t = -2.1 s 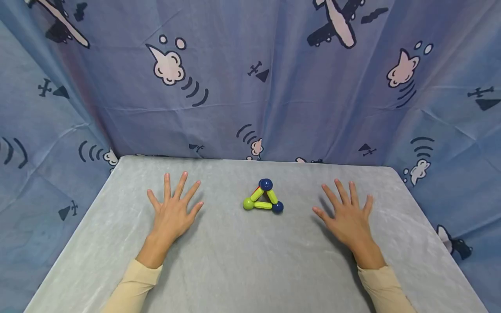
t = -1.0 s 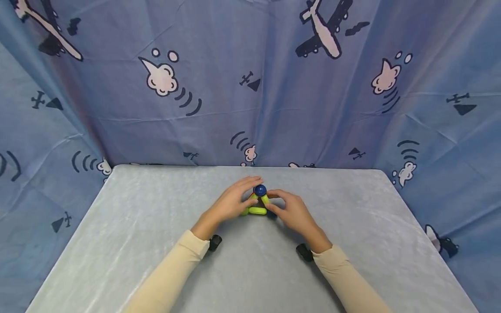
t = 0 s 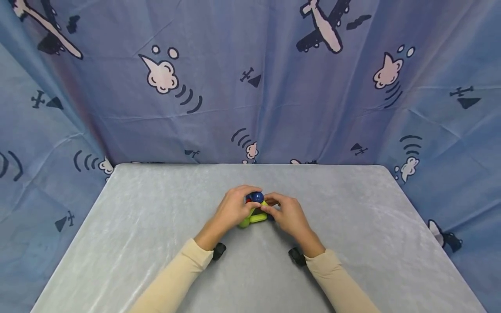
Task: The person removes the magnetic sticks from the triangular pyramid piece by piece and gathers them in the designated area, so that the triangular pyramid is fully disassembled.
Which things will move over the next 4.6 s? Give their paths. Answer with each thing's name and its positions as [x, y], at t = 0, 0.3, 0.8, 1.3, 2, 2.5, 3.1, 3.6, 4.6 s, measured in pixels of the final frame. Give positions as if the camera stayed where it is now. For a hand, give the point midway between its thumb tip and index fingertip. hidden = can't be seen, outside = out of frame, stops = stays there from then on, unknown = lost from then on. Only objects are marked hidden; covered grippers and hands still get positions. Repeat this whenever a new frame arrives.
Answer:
magnetic stick-and-ball pyramid: [257, 212] [257, 214] [256, 211] [253, 213] [251, 212] [251, 212] [251, 210] [249, 211] [246, 219]
dark blue magnetic ball: [257, 197] [254, 194] [242, 194] [222, 204] [217, 211] stops
light blue magnetic stick: hidden hidden [249, 195] [234, 201] [230, 204] stops
lime green magnetic stick: [250, 212] [252, 209] [246, 209] [233, 215] stops
left hand: [270, 197] [266, 194] [254, 194] [233, 204] [226, 211] stops
right hand: [270, 203] [271, 204] [276, 202] [287, 204] [293, 213] [292, 213] [292, 212] [263, 204] [233, 204]

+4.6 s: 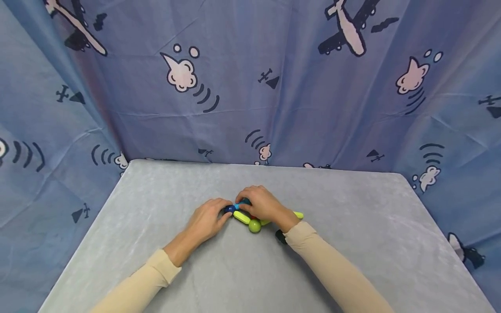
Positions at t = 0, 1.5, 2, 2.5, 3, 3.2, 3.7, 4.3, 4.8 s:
magnetic stick-and-ball pyramid: [258, 221] [258, 223] [259, 221] [260, 220] [260, 220] [260, 220] [260, 220] [263, 213] [268, 212]
right hand: [246, 205] [247, 213] [246, 215] [245, 214] [246, 215] [245, 214] [246, 215] [278, 210] [289, 212]

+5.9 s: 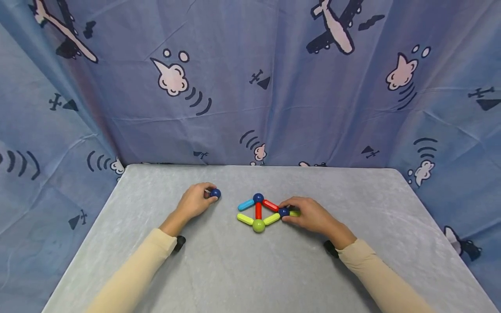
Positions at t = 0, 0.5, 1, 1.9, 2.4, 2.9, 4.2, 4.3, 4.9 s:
light blue magnetic stick: [246, 205] [246, 205] [246, 205] [246, 205] [246, 205] [248, 204] [243, 206] [243, 206] [235, 203]
left hand: [226, 193] [224, 186] [225, 186] [226, 186] [228, 179] [257, 200] [254, 205] [254, 204] [243, 202]

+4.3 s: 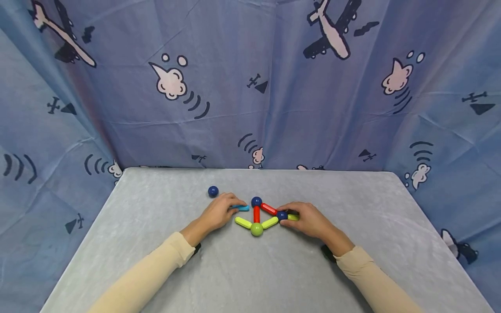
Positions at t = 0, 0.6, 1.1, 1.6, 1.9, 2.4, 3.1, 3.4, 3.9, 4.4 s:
light blue magnetic stick: [241, 209] [233, 206] [215, 204] [210, 205] stops
left hand: [251, 207] [241, 205] [223, 203] [218, 204] [218, 204] [218, 204] [219, 202] [225, 200] [252, 222] [254, 226]

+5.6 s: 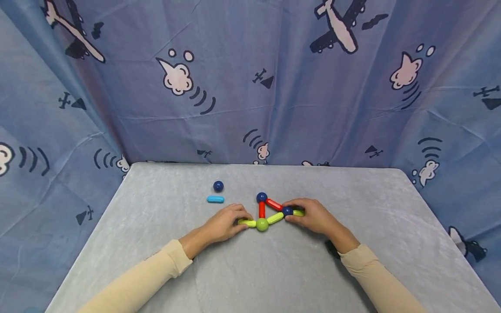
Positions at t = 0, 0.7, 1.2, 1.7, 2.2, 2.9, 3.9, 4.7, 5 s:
lime green magnetic stick: [247, 223] [246, 224] [244, 223] [237, 220] [217, 208] [213, 206] stops
left hand: [259, 224] [258, 224] [255, 223] [245, 220] [226, 209] [219, 207] stops

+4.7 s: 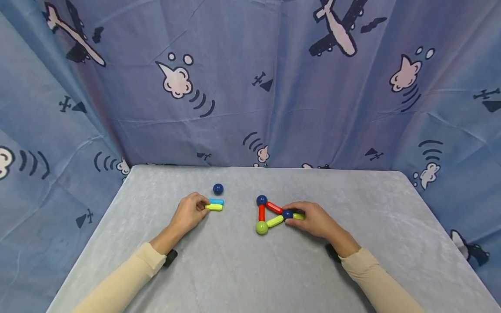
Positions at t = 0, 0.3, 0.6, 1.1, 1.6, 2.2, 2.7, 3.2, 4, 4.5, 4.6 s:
magnetic stick-and-ball pyramid: [271, 214] [271, 214] [270, 214] [269, 216] [265, 225] stops
left hand: [218, 207] [218, 207] [219, 204] [242, 216] [255, 214] [259, 217] stops
right hand: [292, 216] [292, 216] [291, 216] [290, 218] [284, 222] [274, 219] [266, 219] [266, 219] [267, 221] [284, 220] [287, 222]

